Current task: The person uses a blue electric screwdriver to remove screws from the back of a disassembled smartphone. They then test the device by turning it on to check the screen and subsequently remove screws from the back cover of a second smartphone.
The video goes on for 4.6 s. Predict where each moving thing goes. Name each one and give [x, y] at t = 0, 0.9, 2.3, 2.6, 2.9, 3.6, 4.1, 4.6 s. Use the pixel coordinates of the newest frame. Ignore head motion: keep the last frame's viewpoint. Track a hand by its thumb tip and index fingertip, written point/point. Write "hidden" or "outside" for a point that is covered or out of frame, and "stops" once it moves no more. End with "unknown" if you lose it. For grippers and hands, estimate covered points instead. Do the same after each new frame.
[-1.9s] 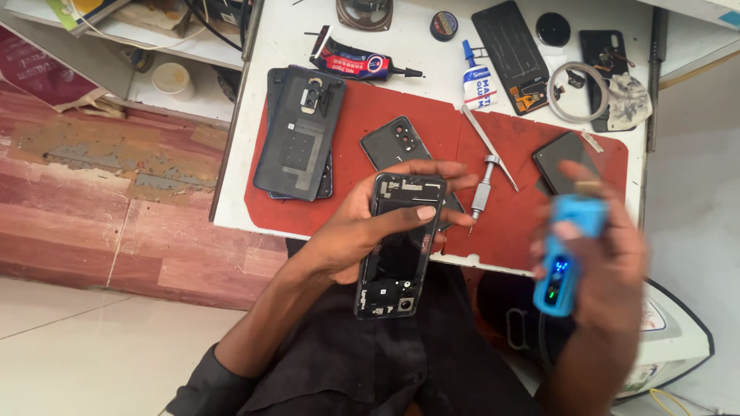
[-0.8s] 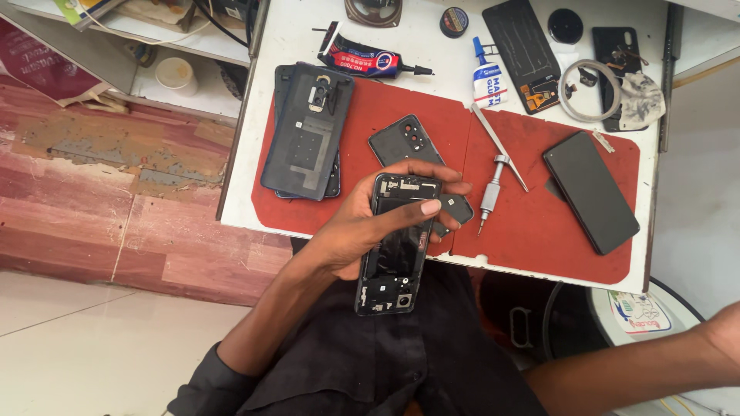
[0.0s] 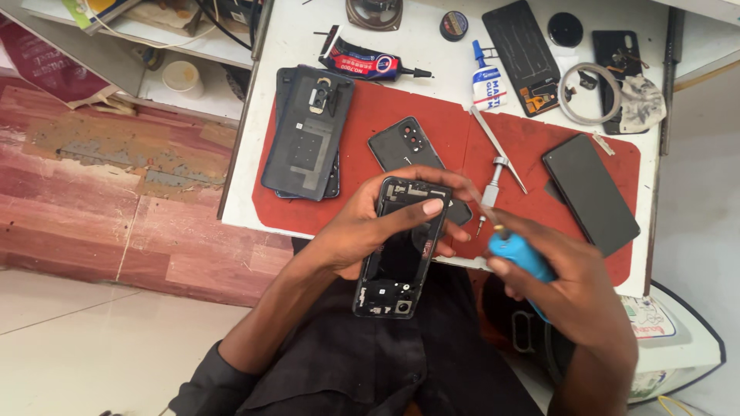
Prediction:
black smartphone with exposed internals: [402, 247] [390, 245] stops
blue electric screwdriver: [523, 261] [511, 255] [513, 245] [504, 244] [524, 247] [488, 241] [495, 242] [485, 241]
left hand: [436, 204]/[459, 185] [431, 199]/[451, 197] [428, 197]/[447, 194] [432, 201]/[450, 197] [426, 199]/[448, 187] [434, 212]/[456, 198] stops
right hand: [497, 267]/[499, 211] [494, 275]/[484, 207] [499, 263]/[483, 194] [489, 260]/[478, 192] [499, 260]/[502, 190] [473, 264]/[461, 196] [479, 254]/[470, 193] [471, 258]/[458, 195]

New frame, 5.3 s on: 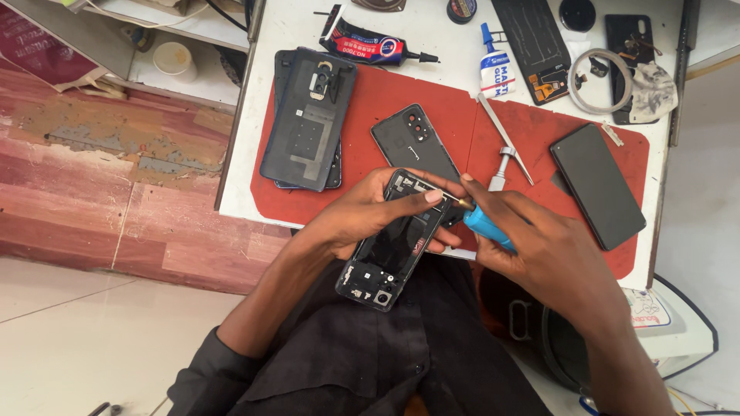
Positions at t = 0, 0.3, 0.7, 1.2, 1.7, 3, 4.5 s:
black smartphone with exposed internals: [391, 240] [394, 236] [394, 228] [395, 224] [394, 222] [396, 226] [395, 230]
blue electric screwdriver: [491, 229] [522, 235] [491, 251] [476, 252] [469, 255] [501, 251] [501, 249]
left hand: [438, 194]/[461, 193] [432, 194]/[452, 179] [426, 183]/[443, 169] [421, 176]/[438, 163] [421, 176]/[437, 160] [432, 186]/[447, 173] [432, 192]/[452, 178]
right hand: [477, 245]/[467, 181] [491, 247]/[501, 192] [468, 263]/[477, 207] [453, 257]/[461, 210] [443, 260]/[455, 213] [482, 261]/[489, 207] [479, 258]/[489, 201]

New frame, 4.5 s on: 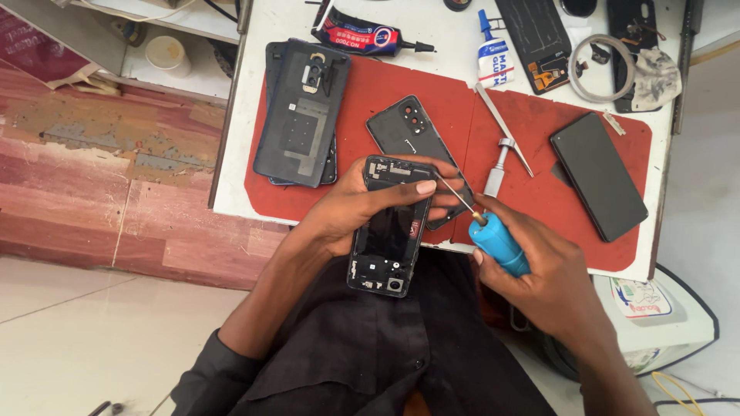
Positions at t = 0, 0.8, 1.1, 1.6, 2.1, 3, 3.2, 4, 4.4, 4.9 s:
black smartphone with exposed internals: [391, 226] [393, 225] [394, 223] [400, 212] [430, 187] [423, 161] [427, 164] [432, 170] [434, 173] [434, 175]
blue electric screwdriver: [499, 244] [494, 243] [490, 247] [500, 264] [523, 243] [427, 307] [425, 302] [426, 308] [428, 305] [434, 305]
left hand: [428, 186]/[449, 172] [427, 184]/[445, 167] [425, 180]/[441, 162] [419, 162]/[442, 134] [299, 131]/[411, 110] [402, 128]/[461, 98] [406, 131]/[467, 100] [414, 143]/[466, 103] [421, 147]/[472, 106] [389, 122]/[468, 108]
right hand: [478, 253]/[487, 195] [471, 253]/[482, 198] [467, 257]/[481, 202] [465, 267]/[479, 224] [478, 243]/[526, 184] [406, 309]/[388, 249] [401, 303]/[383, 246] [407, 314]/[386, 258] [408, 307]/[390, 264] [413, 304]/[395, 262]

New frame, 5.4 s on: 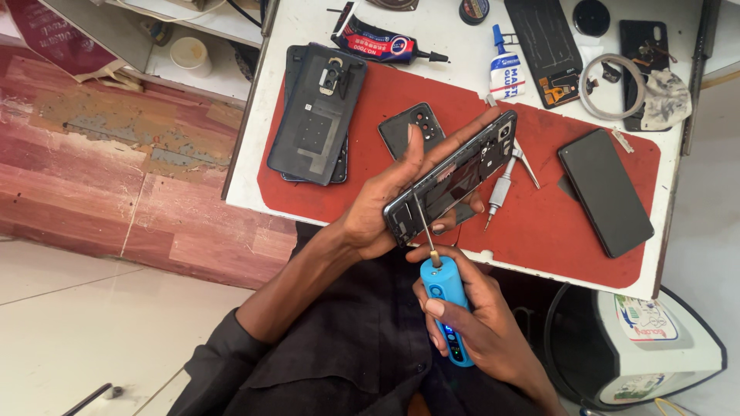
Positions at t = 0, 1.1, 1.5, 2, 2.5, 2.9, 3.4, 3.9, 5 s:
black smartphone with exposed internals: [451, 178] [451, 183] [449, 184] [446, 187] [445, 193] [446, 193] [434, 193] [430, 202] [426, 204]
blue electric screwdriver: [446, 304] [443, 302] [445, 301] [458, 291] [467, 289] [473, 287] [476, 285] [469, 285] [466, 280]
left hand: [401, 129]/[484, 115] [396, 133]/[485, 121] [396, 134]/[482, 120] [393, 141]/[480, 125] [401, 148]/[479, 131] [405, 150]/[482, 132] [423, 177]/[461, 113] [410, 128]/[481, 118] [420, 141]/[481, 125]
right hand: [426, 301]/[411, 261] [422, 303]/[409, 262] [422, 300]/[412, 261] [438, 288]/[431, 247] [446, 284]/[439, 246] [451, 281]/[445, 240] [450, 283]/[446, 241] [446, 294]/[436, 249] [441, 273]/[442, 239]

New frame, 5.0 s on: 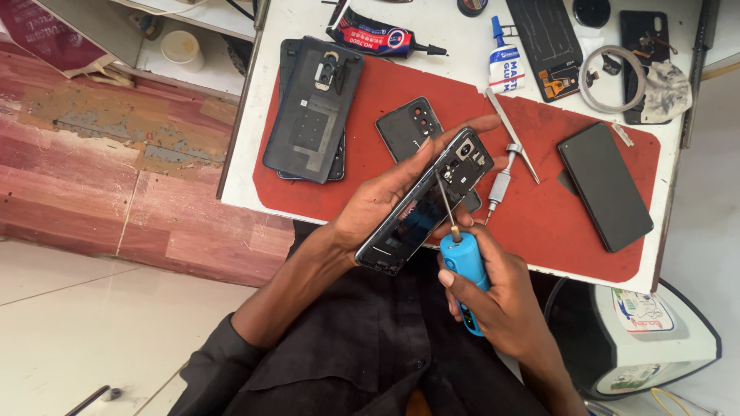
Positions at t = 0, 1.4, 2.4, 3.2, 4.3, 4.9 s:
black smartphone with exposed internals: [424, 201] [449, 222] [442, 225] [437, 229] [433, 227] [429, 227]
blue electric screwdriver: [466, 277] [519, 307] [500, 296] [471, 307] [473, 289] [470, 281]
left hand: [417, 137]/[481, 119] [421, 127]/[517, 105] [411, 150]/[503, 116] [398, 166]/[484, 105] [411, 168]/[483, 118] [419, 167]/[485, 140]
right hand: [441, 271]/[441, 236] [509, 314]/[492, 256] [482, 303]/[474, 250] [452, 310]/[440, 269] [449, 290]/[445, 251] [445, 283]/[443, 243]

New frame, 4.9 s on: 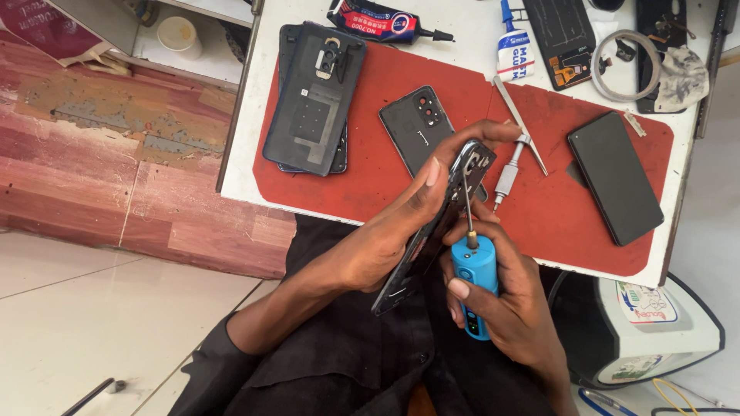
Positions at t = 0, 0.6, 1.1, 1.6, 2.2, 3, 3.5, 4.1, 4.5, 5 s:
black smartphone with exposed internals: [434, 228] [428, 227] [427, 226] [424, 235] [418, 240] [422, 240] [415, 219] [429, 200] [368, 156] [417, 215]
blue electric screwdriver: [475, 281] [471, 278] [477, 276] [503, 272] [516, 265] [521, 263] [503, 276] [490, 257] [497, 281] [550, 241]
left hand: [424, 165]/[493, 135] [446, 167]/[500, 149] [444, 167]/[494, 153] [451, 169]/[494, 172] [451, 169]/[489, 184] [450, 163]/[494, 174] [461, 168]/[485, 149] [470, 180]/[488, 170] [357, 114]/[383, 109] [456, 179]/[476, 176]
right hand: [449, 282]/[447, 240] [447, 275]/[443, 233] [450, 270]/[449, 230] [475, 273]/[474, 239] [490, 272]/[490, 232] [494, 270]/[489, 233] [476, 267]/[472, 218] [444, 246]/[487, 200] [458, 256]/[498, 230] [499, 228]/[549, 195]

